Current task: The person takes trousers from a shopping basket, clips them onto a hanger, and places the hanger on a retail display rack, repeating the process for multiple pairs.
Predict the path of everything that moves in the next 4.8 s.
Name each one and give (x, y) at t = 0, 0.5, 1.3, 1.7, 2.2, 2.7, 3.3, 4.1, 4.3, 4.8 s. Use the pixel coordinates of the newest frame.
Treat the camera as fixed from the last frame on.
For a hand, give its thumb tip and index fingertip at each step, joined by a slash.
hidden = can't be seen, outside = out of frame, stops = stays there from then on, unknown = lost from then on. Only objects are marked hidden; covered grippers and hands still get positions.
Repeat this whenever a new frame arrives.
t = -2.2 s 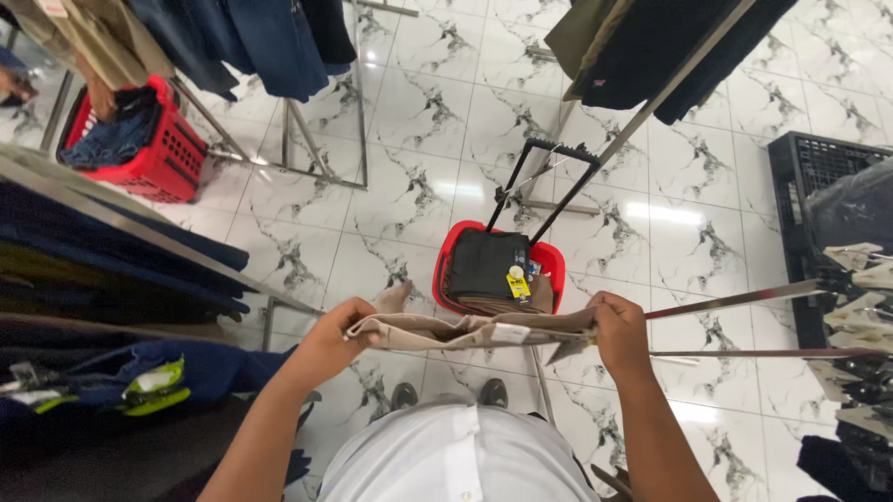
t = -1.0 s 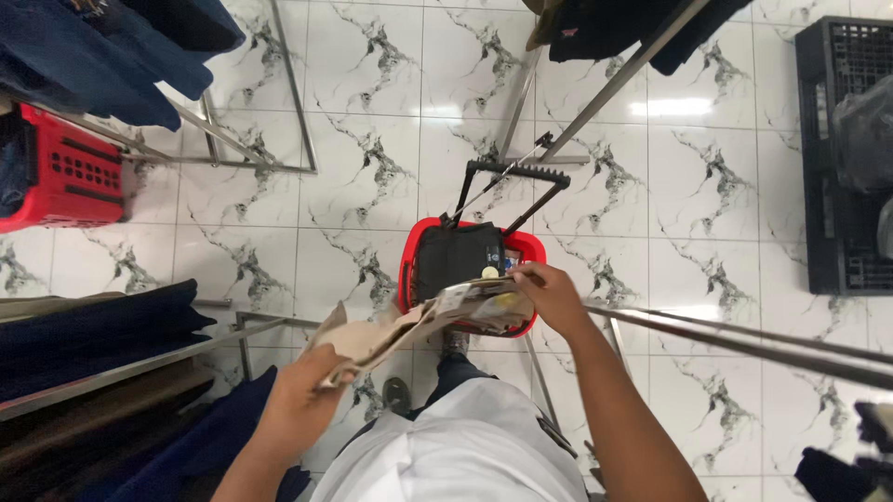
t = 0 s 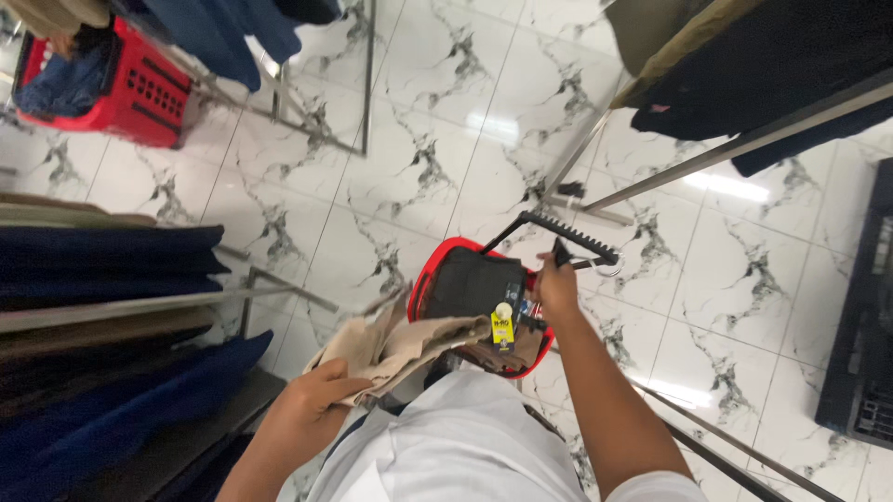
beige trousers: (398, 349) (396, 365) outside outside outside outside outside outside outside outside
metal hanger with black clips: (561, 255) (533, 334) outside outside outside outside outside outside outside outside
left hand: (333, 403)/(370, 386) (347, 390)/(364, 387) outside outside outside outside outside outside outside outside
right hand: (552, 253)/(538, 258) (531, 344)/(531, 357) outside outside outside outside outside outside/(467, 499) outside/(433, 475) outside

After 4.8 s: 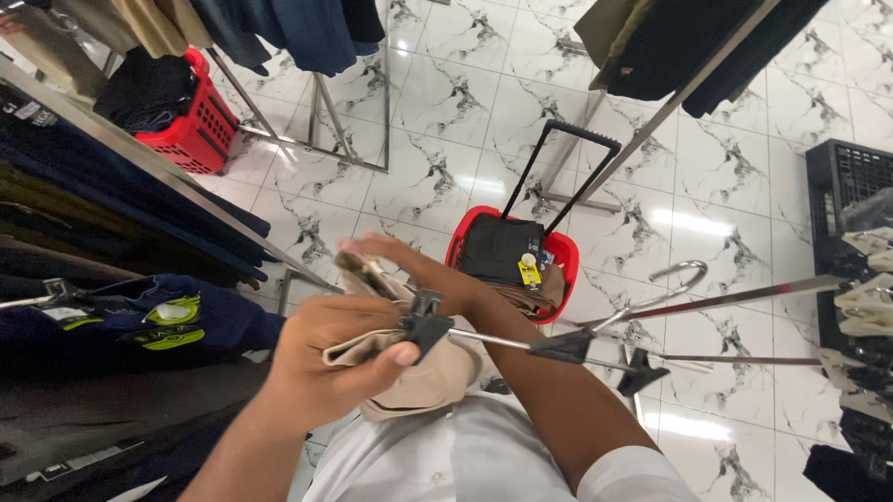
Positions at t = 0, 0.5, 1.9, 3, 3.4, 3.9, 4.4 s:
beige trousers: (412, 356) (409, 349) (455, 312) (487, 334) (521, 364) (518, 372) (513, 373)
metal hanger with black clips: (558, 347) (518, 318) (478, 277) (484, 293) (513, 333) stops
left hand: (416, 343)/(366, 365) (383, 328)/(344, 367) (323, 254)/(335, 282) (398, 298)/(378, 284) (516, 346)/(529, 312) (519, 355)/(513, 323) (514, 342)/(501, 328)
right hand: (395, 324)/(355, 251) (437, 287)/(453, 255) (618, 329)/(600, 338) (536, 347)/(557, 352) (535, 358)/(546, 357) (524, 363)/(540, 359) (534, 345)/(537, 360)

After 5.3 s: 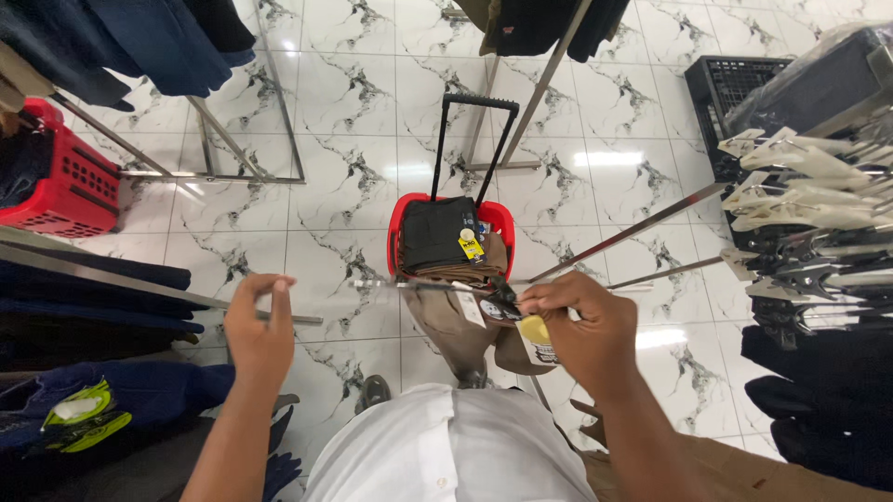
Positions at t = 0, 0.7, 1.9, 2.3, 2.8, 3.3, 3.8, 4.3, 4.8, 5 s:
beige trousers: (467, 328) (456, 303) (407, 323) (351, 347) (361, 355) (383, 347) (425, 329) (347, 242) (322, 242) (351, 232)
metal hanger with black clips: (446, 287) (461, 270) (428, 271) (372, 321) (385, 331) (400, 311) (427, 284) (391, 262) (387, 278) (406, 266)
left hand: (284, 284)/(291, 280) (326, 237)/(335, 250) (347, 309)/(342, 297) (312, 359)/(317, 342) (300, 385)/(318, 350) (327, 359)/(367, 343) (435, 291)/(433, 287) (409, 269)/(400, 268) (401, 288)/(401, 281) (415, 280)/(415, 276)
right hand: (518, 296)/(533, 315) (601, 308)/(623, 320) (524, 274)/(543, 232) (437, 291)/(427, 290) (410, 279)/(431, 290) (423, 278)/(437, 286) (410, 274)/(425, 278) (444, 222)/(445, 241) (447, 247)/(448, 277) (480, 261)/(471, 257)

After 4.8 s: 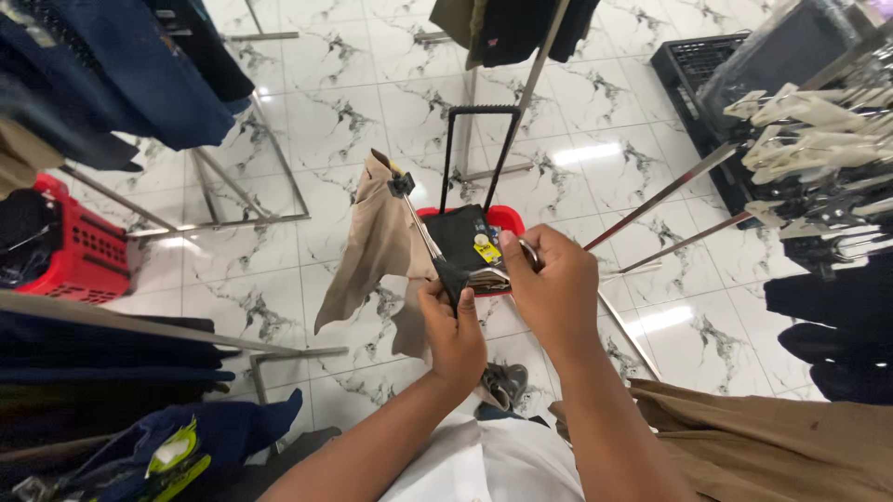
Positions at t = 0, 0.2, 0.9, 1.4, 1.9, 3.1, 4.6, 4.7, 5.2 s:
beige trousers: (384, 251) (402, 241) (578, 268) (704, 345) (684, 404) outside outside outside outside
metal hanger with black clips: (449, 276) (458, 265) (615, 259) (685, 319) (731, 453) outside outside outside outside
left hand: (459, 285)/(454, 280) (470, 276)/(467, 274) (604, 286)/(604, 275) (706, 295)/(695, 310) outside outside outside outside outside
right hand: (509, 234)/(514, 262) (545, 241)/(532, 241) (642, 298)/(621, 289) (659, 376)/(642, 355) (677, 447)/(676, 444) outside outside outside outside

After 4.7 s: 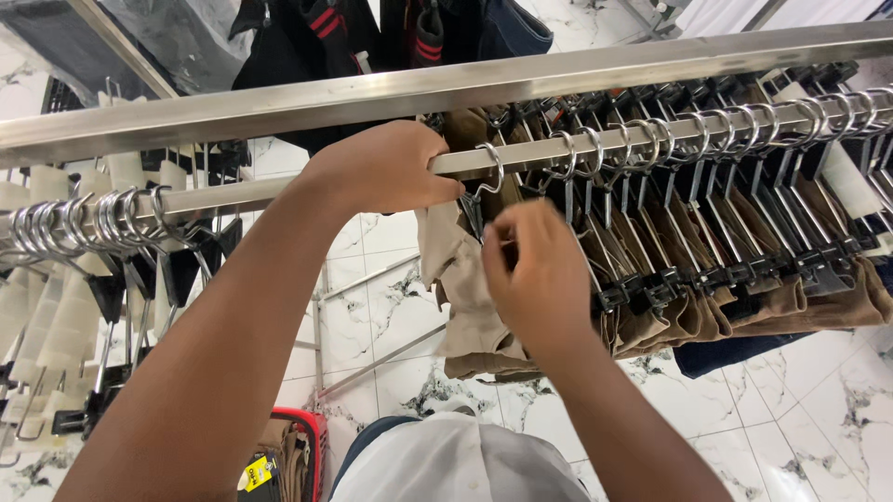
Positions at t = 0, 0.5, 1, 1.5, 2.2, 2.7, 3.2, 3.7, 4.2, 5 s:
beige trousers: (458, 279) (473, 272) (471, 277) (475, 269) (470, 293) (456, 312) (479, 322) (464, 373) (476, 443) (456, 460)
metal hanger with black clips: (474, 212) (495, 203) (491, 212) stops
left hand: (451, 182)/(420, 195) (457, 186)/(417, 190) (451, 184)/(424, 176) (444, 281)/(443, 281) (421, 302)/(417, 299) (394, 359)/(393, 364) (395, 387)/(402, 390) (397, 455)/(403, 457) outside outside
right hand: (489, 234)/(496, 222) (538, 180)/(525, 127) (519, 384)/(511, 385) (511, 340)/(515, 338) (519, 394)/(515, 384) (477, 415)/(477, 415) (454, 426)/(458, 417) (471, 478)/(467, 460) outside outside

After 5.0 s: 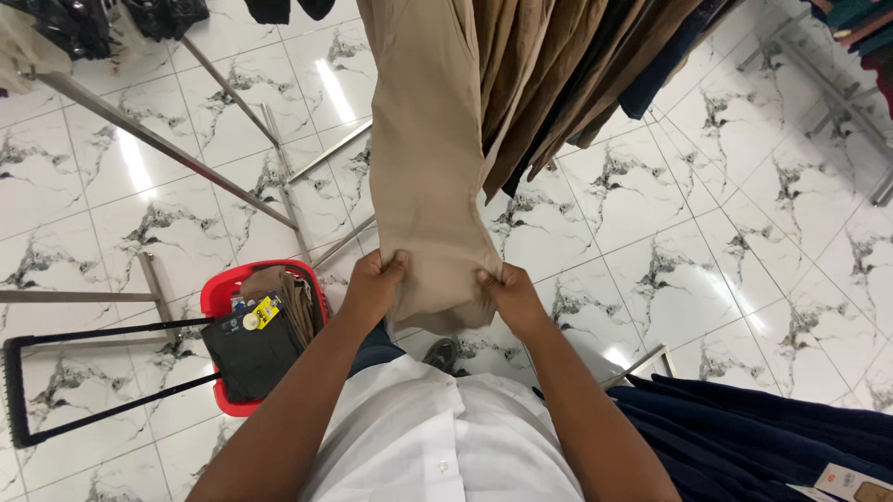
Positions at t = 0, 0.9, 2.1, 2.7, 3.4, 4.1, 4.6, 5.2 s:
beige trousers: (430, 160) (398, 148) (359, 146) (361, 126) outside outside (423, 31) (428, 45)
left hand: (405, 249)/(403, 246) (377, 332)/(372, 345) (353, 352)/(356, 359) (372, 330)/(378, 333) (360, 178)/(371, 177) (308, 15)/outside (351, 29)/(352, 11) (355, 31)/(358, 28)
right hand: (474, 272)/(468, 281) (417, 163)/(419, 125) (356, 146)/(369, 121) (409, 280)/(416, 278) outside outside (414, 23)/(400, 23) (420, 102)/(449, 64)

